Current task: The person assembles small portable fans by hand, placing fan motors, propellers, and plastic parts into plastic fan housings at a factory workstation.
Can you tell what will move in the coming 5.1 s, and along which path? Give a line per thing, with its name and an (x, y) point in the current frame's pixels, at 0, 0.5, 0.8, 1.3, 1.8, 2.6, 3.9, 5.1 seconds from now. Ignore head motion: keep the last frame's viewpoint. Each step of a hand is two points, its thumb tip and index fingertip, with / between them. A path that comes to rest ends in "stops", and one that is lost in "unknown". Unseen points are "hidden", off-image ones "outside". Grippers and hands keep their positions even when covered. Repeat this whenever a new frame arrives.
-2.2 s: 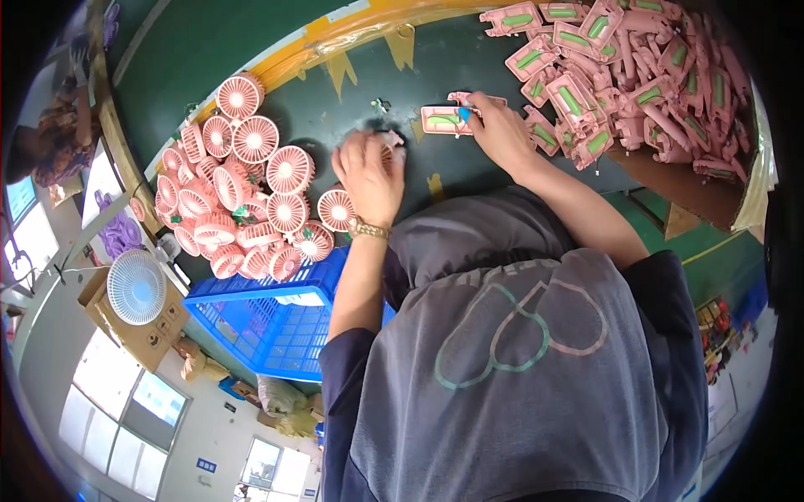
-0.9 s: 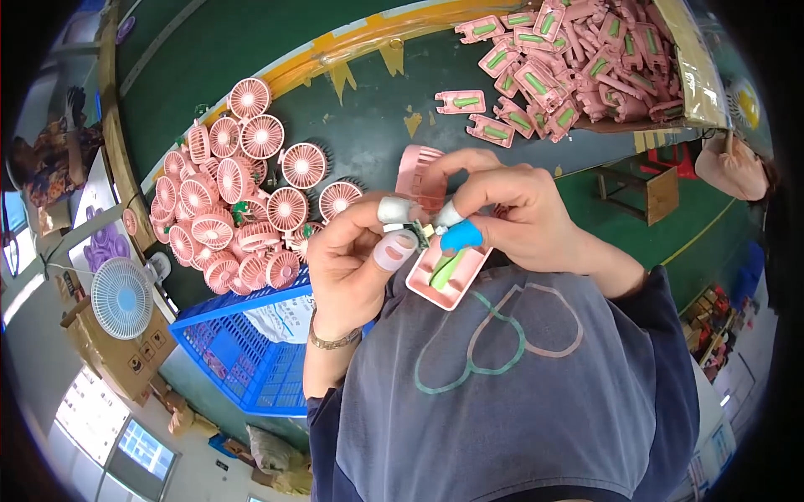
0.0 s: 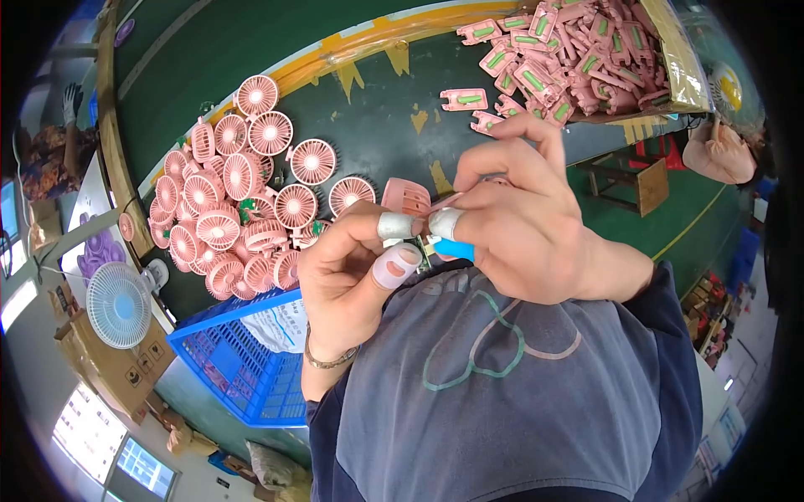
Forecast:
pink fan head with circuit board: (406, 198) (409, 263) (427, 248) (434, 149) outside hidden hidden hidden
pink handle shell with battery: (448, 205) (411, 198) (427, 184) (478, 64) (369, 6) hidden hidden hidden
pink fan head with circuit board: (313, 162) (313, 162) (313, 162) (313, 162) (313, 162) (388, 152) (498, 103) (364, 45)
pink handle shell with battery: (464, 99) (464, 99) (464, 99) (458, 103) (453, 107) (490, 135) (551, 176) (376, 21)
left hand: (401, 259)/(401, 227) (373, 246)/(379, 216) (390, 224)/(396, 200) (414, 95)/(412, 101) (347, 40)/(333, 31) (392, 131)/(377, 121) (493, 160)/(488, 133) (364, 25)/(360, 22)
right hand: (458, 237)/(461, 222) (439, 240)/(451, 221) (453, 225)/(467, 208) (456, 103)/(451, 83) (468, 120)/(456, 110) (490, 127)/(478, 120) (538, 143)/(524, 159) (509, 135)/(502, 115)

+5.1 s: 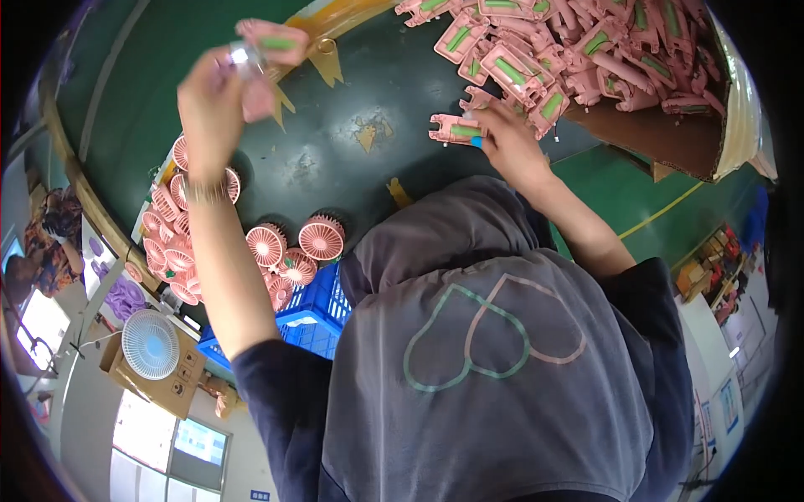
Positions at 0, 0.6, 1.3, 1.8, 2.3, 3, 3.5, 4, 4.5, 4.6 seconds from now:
pink fan head with circuit board: (322, 237) (333, 234) (354, 194) (337, 186) (332, 228) (324, 353) (327, 256) (218, 8) hidden hidden
pink handle shell with battery: (456, 129) (437, 142) (449, 189) (409, 201) (398, 384) (405, 398) (397, 341) hidden hidden hidden
pink fan head with circuit board: (226, 186) (226, 186) (226, 186) (226, 186) (226, 186) (226, 186) (226, 186) (226, 186) (306, 140) (322, 166)
pink handle shell with battery: (425, 6) (425, 6) (425, 6) (425, 6) (425, 6) (425, 6) (425, 6) (426, 2) (413, 114) (422, 146)
left hand: (254, 61)/(252, 54) (363, 233)/(331, 211) (338, 154)/(308, 163) (348, 191)/(327, 184) (359, 338)/(331, 338) (363, 371)/(344, 358) (355, 302)/(343, 295) (267, 11)/outside (346, 163)/(335, 144) (369, 183)/(362, 169)
right hand: (481, 137)/(469, 113) (449, 130)/(430, 117) (450, 169)/(444, 171) (399, 181)/(396, 181) (389, 358)/(381, 352) (388, 365)/(381, 361) (374, 298)/(377, 302) (442, 15)/(426, 2) (432, 99)/(417, 93) (436, 125)/(423, 122)

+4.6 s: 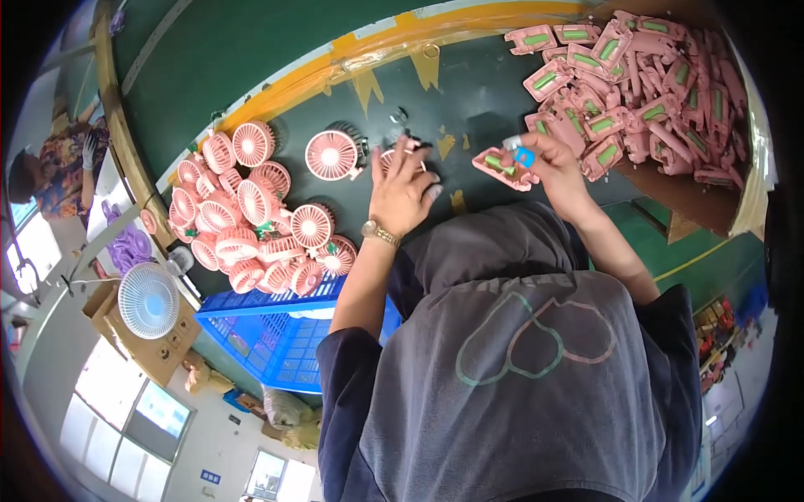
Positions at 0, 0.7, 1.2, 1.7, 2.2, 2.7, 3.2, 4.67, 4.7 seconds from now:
pink fan head with circuit board: (400, 161) (446, 188) (460, 314) (429, 318) (437, 338) (451, 298) hidden hidden hidden
pink handle shell with battery: (505, 167) (511, 267) (488, 397) (487, 400) (477, 327) (483, 290) outside hidden hidden
pink fan head with circuit board: (332, 154) (332, 154) (332, 154) (332, 154) (332, 154) (332, 154) (332, 154) (410, 199) (413, 217)
pink handle shell with battery: (530, 39) (530, 39) (530, 39) (530, 39) (530, 39) (530, 39) (530, 39) (492, 289) (492, 304)
left hand: (435, 189)/(432, 174) (433, 182)/(430, 159) (454, 349)/(448, 325) (454, 363)/(449, 353) (456, 366)/(438, 348) (462, 347)/(438, 324) (355, 2)/outside (413, 217)/(399, 213) (422, 231)/(405, 227)
right hand: (520, 151)/(509, 146) (520, 239)/(506, 240) (497, 345)/(483, 348) (483, 361)/(483, 355) (500, 345)/(481, 358) (503, 317)/(485, 326) (537, 80)/(534, 58) (492, 255)/(488, 254) (492, 269)/(487, 268)

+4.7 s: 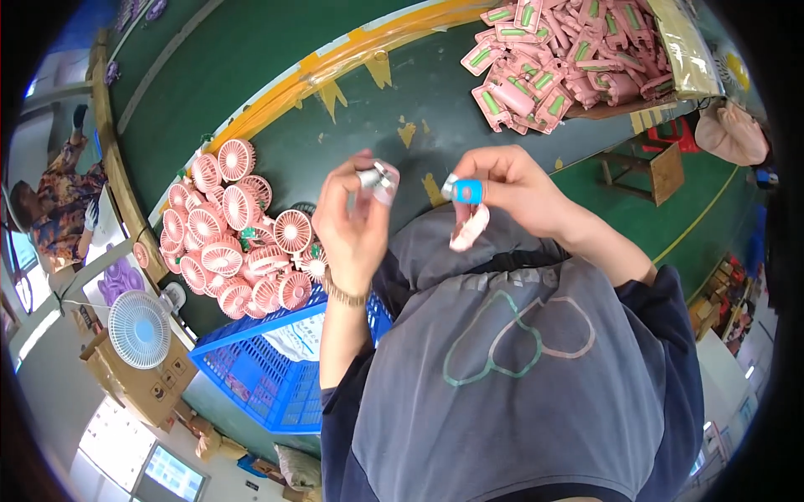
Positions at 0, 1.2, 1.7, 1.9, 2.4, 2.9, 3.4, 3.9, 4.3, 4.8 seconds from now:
pink fan head with circuit board: (379, 183) (441, 158) outside hidden hidden hidden hidden hidden hidden hidden
pink handle shell with battery: (470, 227) (444, 165) outside hidden hidden hidden hidden hidden hidden hidden
pink fan head with circuit board: hidden hidden hidden hidden (345, 154) (364, 158) (371, 180) (387, 187) (420, 210) (419, 174)
pink handle shell with battery: hidden hidden hidden hidden (467, 115) (474, 163) (474, 168) (470, 170) (469, 219) (465, 265)
left hand: (387, 185)/(368, 181) (394, 167)/(392, 146) (343, 8)/outside (297, 100)/(268, 89) (379, 164)/(371, 151) (385, 163)/(355, 142) (395, 191)/(374, 166) (385, 162)/(375, 148) (401, 195)/(382, 156) (431, 248)/(423, 206)
right hand: (459, 192)/(456, 198) (436, 147)/(428, 144) (536, 89)/(530, 70) (541, 86)/(536, 73) (482, 94)/(477, 88) (480, 147)/(472, 150) (477, 155)/(472, 158) (465, 146)/(463, 151) (458, 173)/(447, 180) (478, 217)/(465, 209)

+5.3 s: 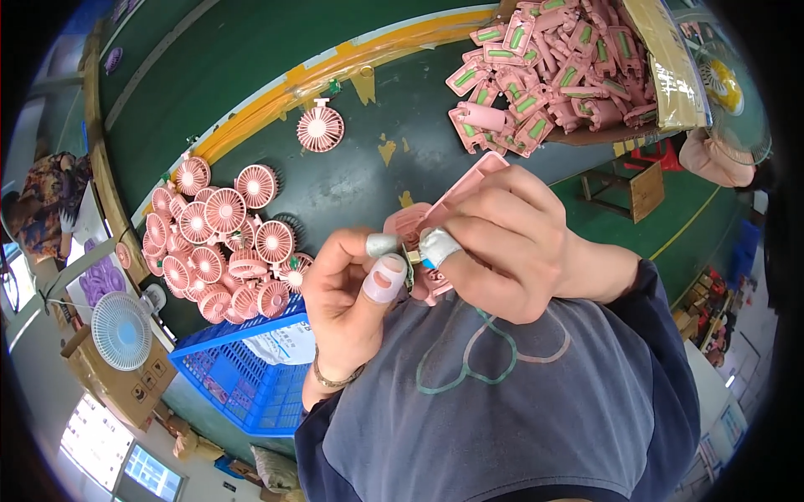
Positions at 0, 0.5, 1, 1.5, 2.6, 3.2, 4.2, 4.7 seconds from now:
pink fan head with circuit board: (410, 223) (415, 225) outside hidden hidden hidden hidden hidden
pink handle shell with battery: (462, 195) (382, 48) outside hidden hidden hidden hidden hidden
pink fan head with circuit board: (319, 129) (319, 129) (319, 129) (337, 150) (394, 204) (349, 199) (403, 219) (306, 84)
pink handle shell with battery: (467, 129) (467, 129) (467, 129) (435, 127) (431, 213) (462, 190) (448, 299) (324, 51)
left hand: (388, 265)/(384, 244) (393, 171)/(394, 168) (328, 51)/(317, 41) (332, 122)/(317, 104) (368, 219)/(357, 186) (354, 219)/(347, 197) (404, 276)/(407, 247) (308, 64)/(304, 53)
right hand: (457, 268)/(455, 245) (449, 175)/(441, 153) (480, 139)/(473, 111) (437, 156)/(430, 136) (446, 188)/(431, 178) (462, 162)/(456, 163) (426, 267)/(424, 269) (516, 200)/(506, 169)

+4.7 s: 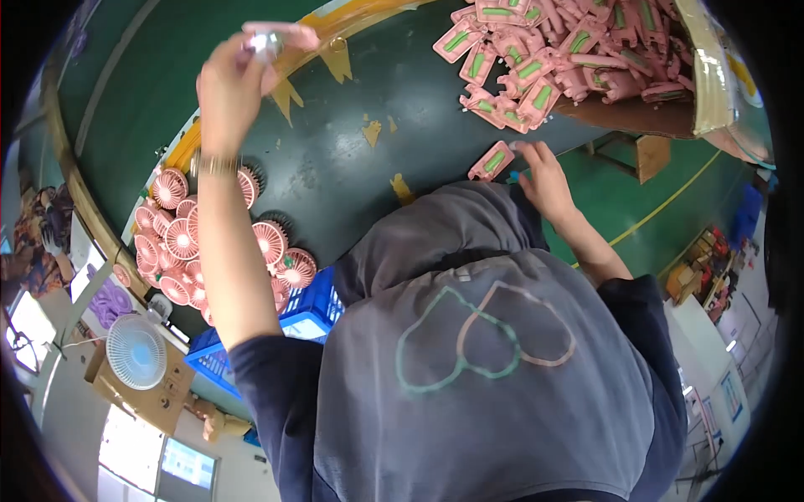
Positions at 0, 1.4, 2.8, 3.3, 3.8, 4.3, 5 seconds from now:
pink fan head with circuit board: (245, 187) (351, 189) (403, 315) (378, 218) (239, 43) hidden hidden
pink handle shell with battery: (491, 162) (432, 206) (463, 379) (462, 323) (249, 7) outside outside
left hand: (265, 53)/(258, 40) (337, 163)/(337, 145) (402, 357)/(402, 327) (404, 300)/(395, 264) (239, 24)/(236, 15) (426, 100)/(393, 29) (427, 363)/(382, 359)
right hand: (521, 175)/(510, 142) (439, 180)/(425, 177) (434, 355)/(436, 359) (433, 282)/(431, 300) (482, 12)/outside (494, 37)/outside (489, 357)/(436, 312)

